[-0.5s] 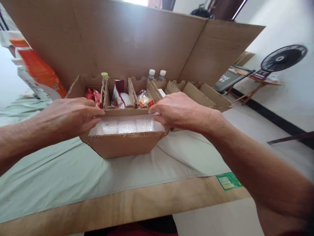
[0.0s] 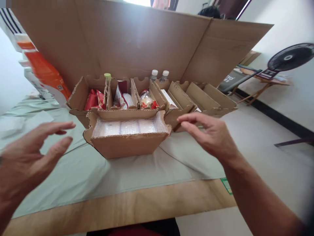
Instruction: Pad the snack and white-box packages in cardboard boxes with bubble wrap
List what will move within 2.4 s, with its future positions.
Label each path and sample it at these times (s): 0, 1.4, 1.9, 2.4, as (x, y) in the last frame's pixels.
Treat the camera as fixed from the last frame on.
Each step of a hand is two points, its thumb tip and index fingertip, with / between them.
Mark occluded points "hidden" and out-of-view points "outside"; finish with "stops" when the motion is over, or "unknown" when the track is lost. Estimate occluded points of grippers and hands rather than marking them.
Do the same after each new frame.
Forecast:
cardboard box lined with bubble wrap: (128, 134) (116, 159) outside hidden
left hand: (70, 135)/(74, 121) (100, 178)/(80, 160) outside unknown
right hand: (180, 122)/(175, 119) (149, 170)/(151, 135) (67, 157)/(70, 131) (84, 159)/(81, 145)

